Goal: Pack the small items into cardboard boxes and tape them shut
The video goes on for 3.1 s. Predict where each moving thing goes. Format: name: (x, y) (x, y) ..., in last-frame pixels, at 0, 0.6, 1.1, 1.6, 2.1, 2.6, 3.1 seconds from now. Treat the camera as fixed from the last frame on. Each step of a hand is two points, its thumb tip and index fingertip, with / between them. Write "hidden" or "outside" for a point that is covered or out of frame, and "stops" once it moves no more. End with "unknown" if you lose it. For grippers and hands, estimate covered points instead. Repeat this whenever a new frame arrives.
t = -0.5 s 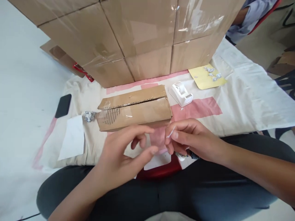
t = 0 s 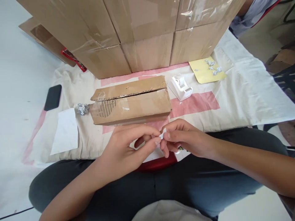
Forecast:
small white sticker label: (162, 134) (165, 143) (162, 129) (159, 131) (161, 129) stops
right hand: (161, 137)/(163, 150) (173, 142)/(180, 154) (164, 138)/(165, 138) (162, 136)/(161, 137) (164, 134)/(165, 138) (166, 133)/(166, 136) (166, 133)/(163, 133)

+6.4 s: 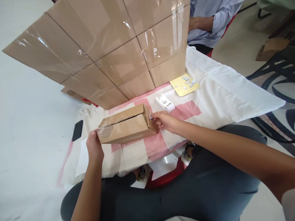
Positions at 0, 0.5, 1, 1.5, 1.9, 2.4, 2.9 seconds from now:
small white sticker label: (151, 116) (151, 118) (150, 119) (150, 120) (149, 125) stops
left hand: (95, 131)/(102, 132) (107, 143)/(109, 133) (106, 142)/(109, 136) unknown
right hand: (149, 117)/(156, 118) (150, 117)/(155, 121) (150, 118)/(155, 120) (148, 119)/(153, 121) (149, 123)/(152, 126) (147, 123)/(152, 126) (148, 135)/(155, 128)

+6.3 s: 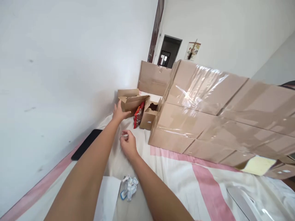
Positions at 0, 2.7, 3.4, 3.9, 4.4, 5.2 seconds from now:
plain cardboard box: hidden (112, 119) (113, 133) hidden hidden hidden
green bottle: hidden hidden (142, 96) hidden outside hidden
right hand: (121, 136)/(121, 130) (123, 141)/(126, 118) (124, 139)/(130, 117) unknown

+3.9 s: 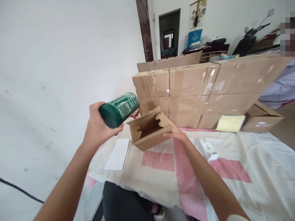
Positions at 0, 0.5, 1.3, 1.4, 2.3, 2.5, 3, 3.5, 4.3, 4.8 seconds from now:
plain cardboard box: hidden hidden (142, 187) (142, 187) (171, 175) (169, 176) (163, 182) (157, 180) (164, 169) (169, 168)
green bottle: (120, 110) (150, 141) (143, 142) (142, 151) (172, 151) (174, 150) (175, 147) (163, 159) (169, 163) (169, 163)
left hand: (122, 125)/(106, 104) (150, 154)/(136, 137) (144, 157)/(130, 137) (134, 153)/(134, 139) (165, 177)/(166, 167) (164, 175)/(165, 166) (159, 171)/(160, 159) (154, 164)/(153, 160) (149, 178)/(153, 152) (150, 186)/(154, 154)

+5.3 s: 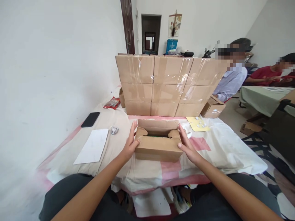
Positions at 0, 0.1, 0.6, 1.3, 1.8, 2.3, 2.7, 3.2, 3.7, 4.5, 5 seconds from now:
left hand: (138, 138)/(133, 122) (138, 138)/(135, 123) (143, 150)/(147, 138) stops
right hand: (178, 142)/(179, 126) (177, 142)/(176, 127) (178, 139)/(172, 135) (188, 130)/(184, 126) (188, 131)/(187, 128) (186, 127)/(188, 127) (187, 131)/(187, 128) (187, 132)/(187, 129) (188, 133)/(188, 129) (185, 132)/(190, 132) (185, 130)/(188, 133)

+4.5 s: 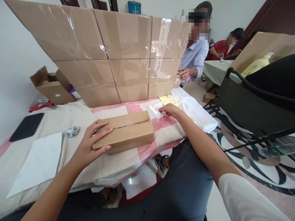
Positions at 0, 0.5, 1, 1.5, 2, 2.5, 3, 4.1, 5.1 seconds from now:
right hand: (158, 112)/(162, 111) (158, 110)/(161, 112) (159, 108)/(159, 110) (160, 111)/(164, 112) (161, 113)/(165, 112) (161, 114)/(168, 113) (160, 114)/(165, 113) (159, 112)/(164, 117) (160, 113)/(165, 117)

